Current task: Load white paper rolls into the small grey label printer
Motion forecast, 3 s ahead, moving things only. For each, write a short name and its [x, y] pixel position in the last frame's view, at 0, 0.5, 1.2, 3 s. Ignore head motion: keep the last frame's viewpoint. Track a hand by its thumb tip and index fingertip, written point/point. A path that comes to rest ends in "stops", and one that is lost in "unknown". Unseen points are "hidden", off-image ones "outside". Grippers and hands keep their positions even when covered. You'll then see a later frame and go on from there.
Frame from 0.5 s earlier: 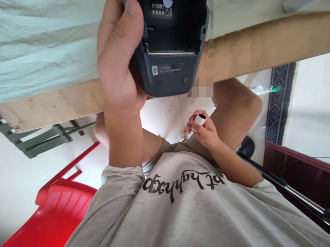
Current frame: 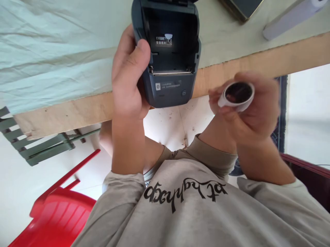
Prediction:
small grey label printer: [168, 58] [166, 65] [166, 65] [173, 54]
thin white paper roll with wide black core: [194, 106] [177, 34] [169, 38] [175, 87]
left hand: [143, 39]/[162, 25] [139, 37]/[154, 19] [142, 41]/[154, 18] [168, 65]/[161, 30]

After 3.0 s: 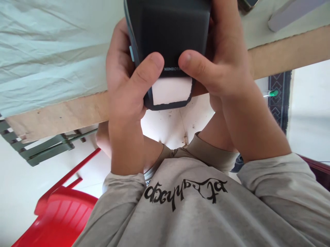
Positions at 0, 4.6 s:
small grey label printer: [169, 51] [163, 58]
thin white paper roll with wide black core: [172, 88] [224, 24]
thick white paper roll with narrow core: [294, 12] [180, 8]
left hand: [162, 65]/[154, 25] [138, 40]/[152, 7]
right hand: [184, 60]/outside [209, 24]/outside

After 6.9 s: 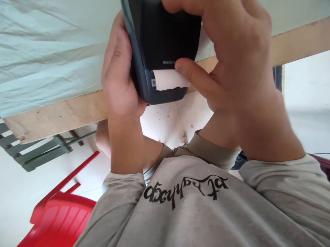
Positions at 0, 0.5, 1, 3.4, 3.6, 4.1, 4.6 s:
small grey label printer: [164, 49] [161, 51] [158, 53] [160, 56] [163, 56] stops
thin white paper roll with wide black core: [216, 20] [216, 20] hidden hidden [185, 118] [185, 125] [183, 126]
thick white paper roll with narrow core: [170, 77] [167, 61] [163, 41] [253, 18] stops
right hand: [199, 61]/[174, 7] [222, 28]/outside unknown

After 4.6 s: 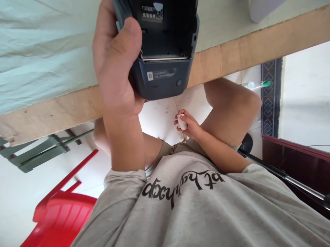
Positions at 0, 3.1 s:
small grey label printer: [160, 48] [161, 34]
thin white paper roll with wide black core: [182, 122] [169, 72]
left hand: [103, 25]/outside [154, 44]/outside
right hand: [180, 114]/[174, 116] [178, 19]/outside

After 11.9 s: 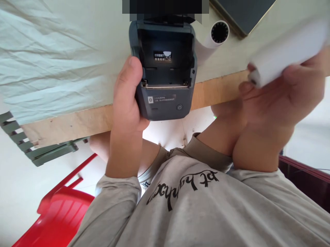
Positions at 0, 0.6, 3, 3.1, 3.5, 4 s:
small grey label printer: [165, 72] [165, 73] [172, 71] [173, 71] [169, 76] [167, 76]
thick white paper roll with narrow core: hidden [265, 91] [177, 104] [178, 106] [172, 114] [169, 112]
left hand: [132, 54]/[158, 57] [132, 56]/[155, 57] [172, 117]/[150, 64] [173, 116]/[152, 65] [171, 92]/[160, 51] [170, 95]/[156, 52]

